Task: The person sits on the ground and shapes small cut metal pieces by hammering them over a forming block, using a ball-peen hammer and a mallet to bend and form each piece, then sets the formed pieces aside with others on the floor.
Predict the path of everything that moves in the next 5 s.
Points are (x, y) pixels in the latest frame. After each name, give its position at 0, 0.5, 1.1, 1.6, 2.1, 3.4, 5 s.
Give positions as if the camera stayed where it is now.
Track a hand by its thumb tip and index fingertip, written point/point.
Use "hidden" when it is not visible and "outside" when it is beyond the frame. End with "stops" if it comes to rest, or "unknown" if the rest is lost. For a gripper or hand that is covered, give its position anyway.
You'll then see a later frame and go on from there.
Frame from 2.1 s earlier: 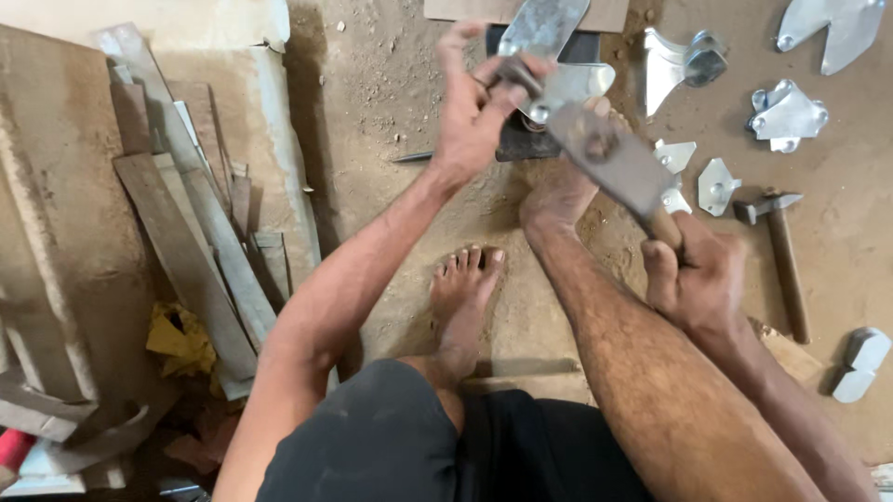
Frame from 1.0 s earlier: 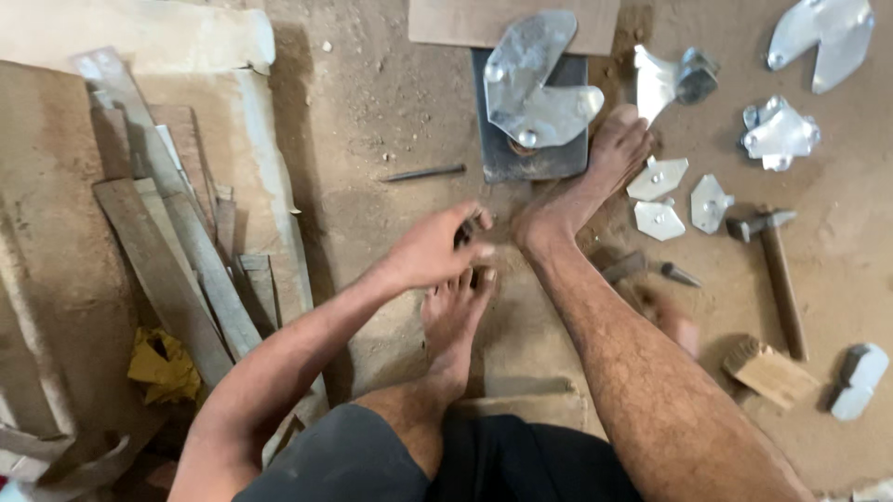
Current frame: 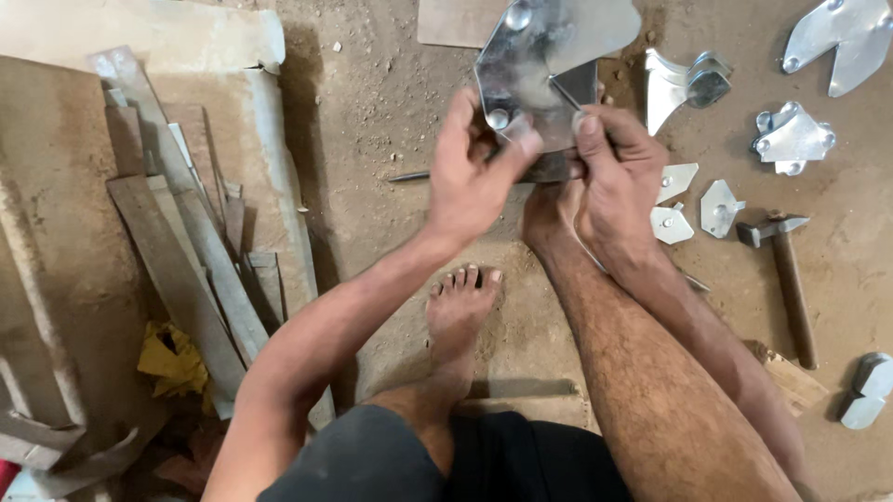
dimpled V-shaped metal plate stack: (541, 67) (559, 75) (571, 91) (582, 50) (574, 88) (592, 108) (581, 74)
wooden-handled hammer: (628, 271) (628, 271) (628, 271) (628, 271) (628, 271) (628, 271) outside
short cylindrical steel punch: (458, 221) (450, 212) (450, 212) (450, 212) (450, 212) (543, 118) (538, 125)
left hand: (528, 137)/(509, 92) (512, 85)/(516, 43) (489, 87)/(497, 80) (515, 84)/(505, 73) (486, 126)/(468, 116) (531, 129)/(553, 108) (532, 116)/(525, 81)
right hand: (594, 119)/(585, 114) (582, 115)/(600, 107) (591, 106)/(600, 95) (607, 106)/(616, 99) (611, 117)/(607, 119) (614, 124)/(608, 128) (844, 275)/(828, 277)

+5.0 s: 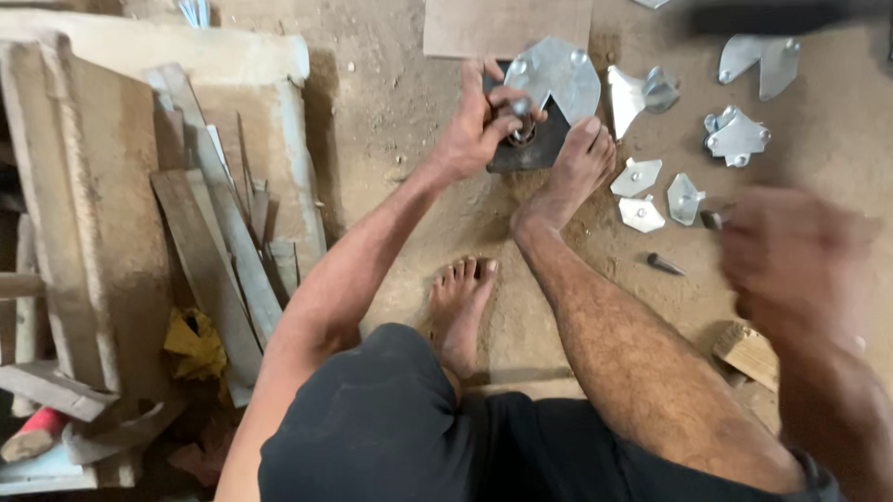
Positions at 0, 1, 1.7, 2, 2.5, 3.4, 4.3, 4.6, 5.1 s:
wooden-handled hammer: (788, 63) (605, 137) (603, 120) (585, 130) (835, 264) (581, 177) (566, 168) (611, 217) (610, 274)
short cylindrical steel punch: (520, 112) (523, 120) (520, 120) (520, 130) (519, 120) (497, 93) (496, 94) (497, 91) (466, 235)
left hand: (514, 114)/(508, 82) (513, 115)/(510, 78) (513, 115)/(507, 81) (498, 108)/(514, 86) (512, 113)/(506, 82) (498, 104)/(469, 71) (497, 107)/(471, 72) (496, 100)/(474, 70) (483, 247)/(477, 233)
right hand: (763, 209)/(750, 208) (656, 224)/(652, 240) (655, 229)/(655, 242) (644, 224)/(640, 242) (716, 254)/(698, 258) (576, 200)/(590, 195) (565, 205)/(583, 196) (588, 226)/(612, 213) (609, 115)/(623, 97)

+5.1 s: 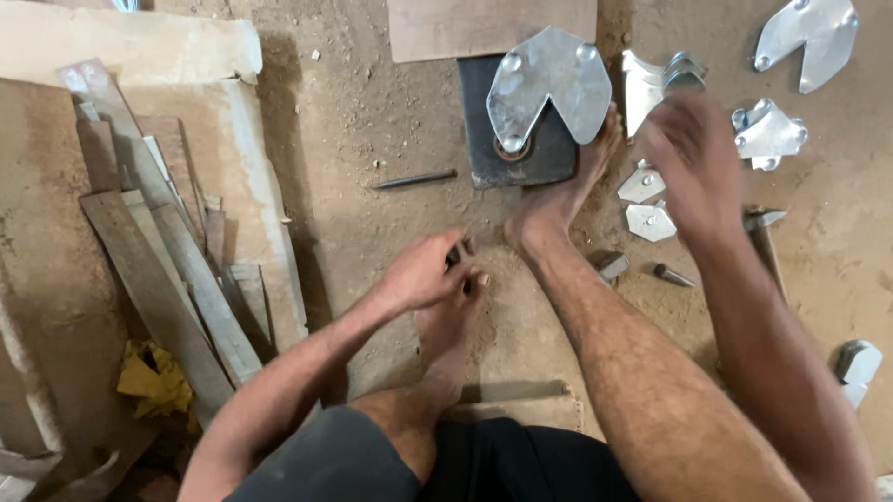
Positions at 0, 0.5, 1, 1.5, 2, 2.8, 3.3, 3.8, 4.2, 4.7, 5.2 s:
dimpled V-shaped metal plate stack: (550, 81) (564, 81) (677, 79) (860, 30) stops
short cylindrical steel punch: (455, 257) (453, 252) (442, 251) (449, 254) (456, 242) (443, 244) (454, 214) (458, 225) (453, 228) (445, 233) (445, 233)
thin stack of smooth V-shaped metal plates: hidden hidden hidden outside outside (746, 25) (682, 165) (672, 167) (672, 170) (676, 214) (532, 120)
stack of smooth V-shaped metal blanks: hidden hidden hidden hidden outside (719, 13) (665, 160) (663, 154) (665, 151) (693, 156) (693, 156)
left hand: (475, 267)/(469, 249) (463, 267)/(461, 247) (456, 262)/(455, 239) (459, 264)/(458, 244) (468, 249)/(464, 230) (459, 252)/(452, 233) (460, 226)/(455, 207) (464, 225)/(457, 212) (466, 232)/(456, 217) (561, 279)/(581, 224) (543, 201)/(498, 77)
right hand: (628, 123)/(646, 96) (605, 117)/(604, 126) (706, 122)/(693, 128) outside/(880, 51) outside (746, 31)/outside (693, 159)/(723, 121) (685, 169)/(716, 121) (685, 173)/(715, 128) (684, 213)/(738, 171) (578, 189)/(597, 70)

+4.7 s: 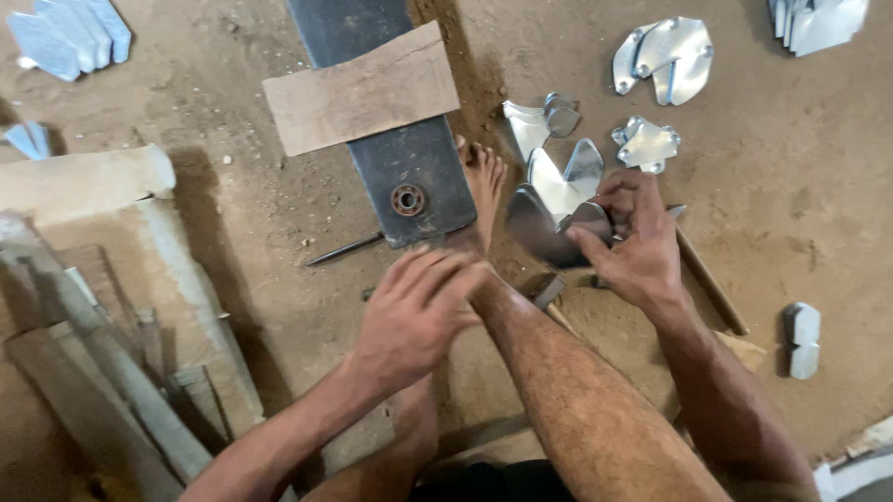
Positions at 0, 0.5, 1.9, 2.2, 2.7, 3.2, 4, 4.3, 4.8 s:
wooden-handled hammer: (554, 305) (554, 305) (554, 305) (554, 305) (554, 305) (546, 290) (447, 104) (436, 116) (553, 287)
thin stack of smooth V-shaped metal plates: (555, 237) (391, 192) (401, 200) (356, 99) (378, 106) (387, 109) (382, 113) (381, 113) (374, 103)
left hand: (475, 317)/(475, 264) (431, 254)/(367, 157) (444, 230)/(384, 202) (397, 182)/(254, 91) (365, 148)/(374, 55) (369, 142)/(378, 50) (366, 148)/(375, 48) (366, 144)/(378, 50) (400, 165)/(368, 40)
right hand: (572, 232)/(602, 187) (451, 239)/(448, 135) (456, 241)/(461, 211) (431, 127)/(426, 118) (432, 167)/(424, 136) (454, 184)/(474, 147) (492, 199)/(507, 199) (499, 202)/(515, 202) (466, 183)/(470, 154)

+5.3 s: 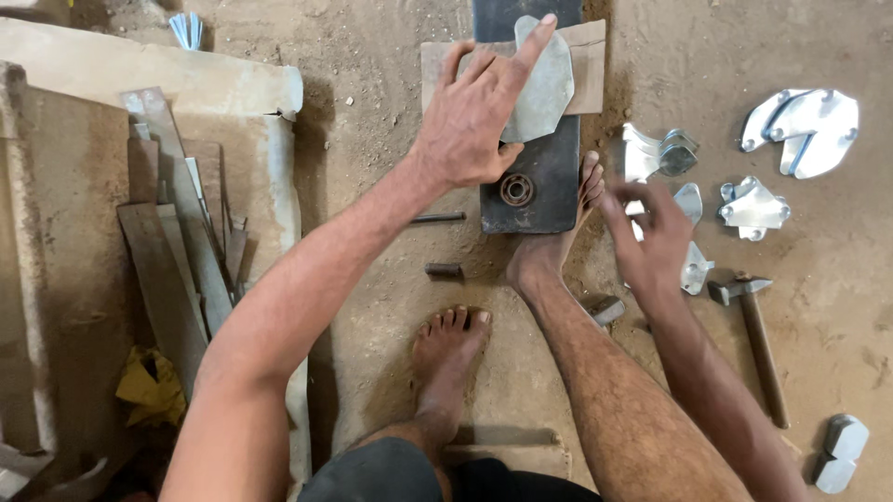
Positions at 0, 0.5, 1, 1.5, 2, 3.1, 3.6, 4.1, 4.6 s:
thin stack of smooth V-shaped metal plates: (541, 86) (551, 172) (540, 178) (537, 189) (544, 192) (542, 190) (531, 158) (528, 163) (528, 165)
left hand: (518, 146)/(540, 30) (526, 211)/(513, 153) (500, 198)/(475, 143) (465, 194)/(491, 176) (476, 199)/(506, 177) (485, 193)/(510, 172) (479, 154)/(486, 121) (481, 160)/(486, 128) (481, 158)/(480, 138)
right hand: (609, 212)/(617, 201) (568, 196)/(579, 194) (566, 195)/(577, 183) (569, 198)/(576, 187) (572, 187)/(570, 187) (568, 188)/(574, 187) (564, 176)/(574, 185) stops

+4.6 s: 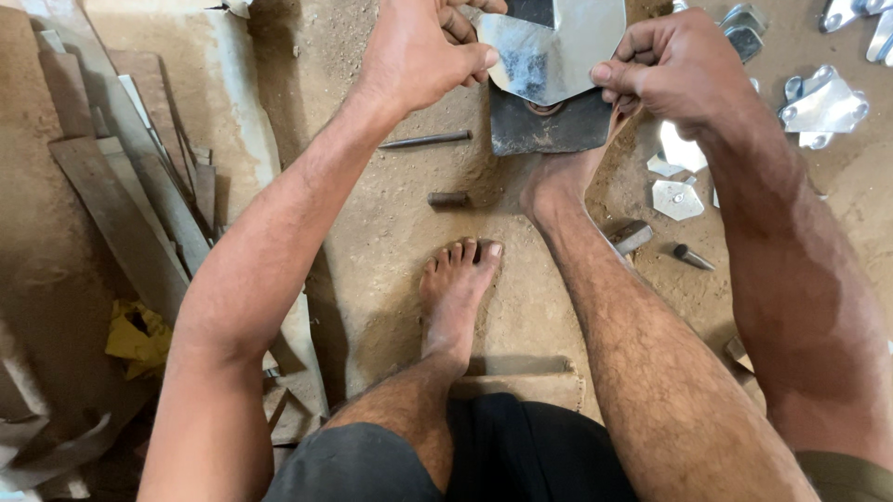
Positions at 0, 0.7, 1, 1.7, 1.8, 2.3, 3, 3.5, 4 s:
wooden-handled hammer: (631, 240) (631, 240) (631, 240) (631, 240) (631, 240) (631, 240) (631, 265) outside outside
short cylindrical steel punch: (448, 199) (448, 199) (448, 199) (461, 194) (462, 194) (557, 60) (564, 101) (564, 103) (553, 93)
thin stack of smooth V-shaped metal plates: (555, 53) (555, 54) (554, 53) (555, 53) (555, 49) (575, 24) stops
left hand: (490, 52)/(488, 23) (487, 54)/(478, 37) (489, 54)/(484, 25) (451, 206)/(463, 183) (451, 203)/(465, 180) (543, 85)/(577, 46) (543, 76)/(569, 55) (542, 80)/(566, 56) (545, 62)/(541, 2)
right hand: (597, 73)/(608, 83) (598, 74)/(610, 85) (600, 74)/(608, 84) (594, 72)/(606, 84) (593, 74)/(605, 86) (589, 78)/(605, 85) (643, 260)/(647, 260) (809, 319)/(796, 316) (798, 279)/(776, 258)

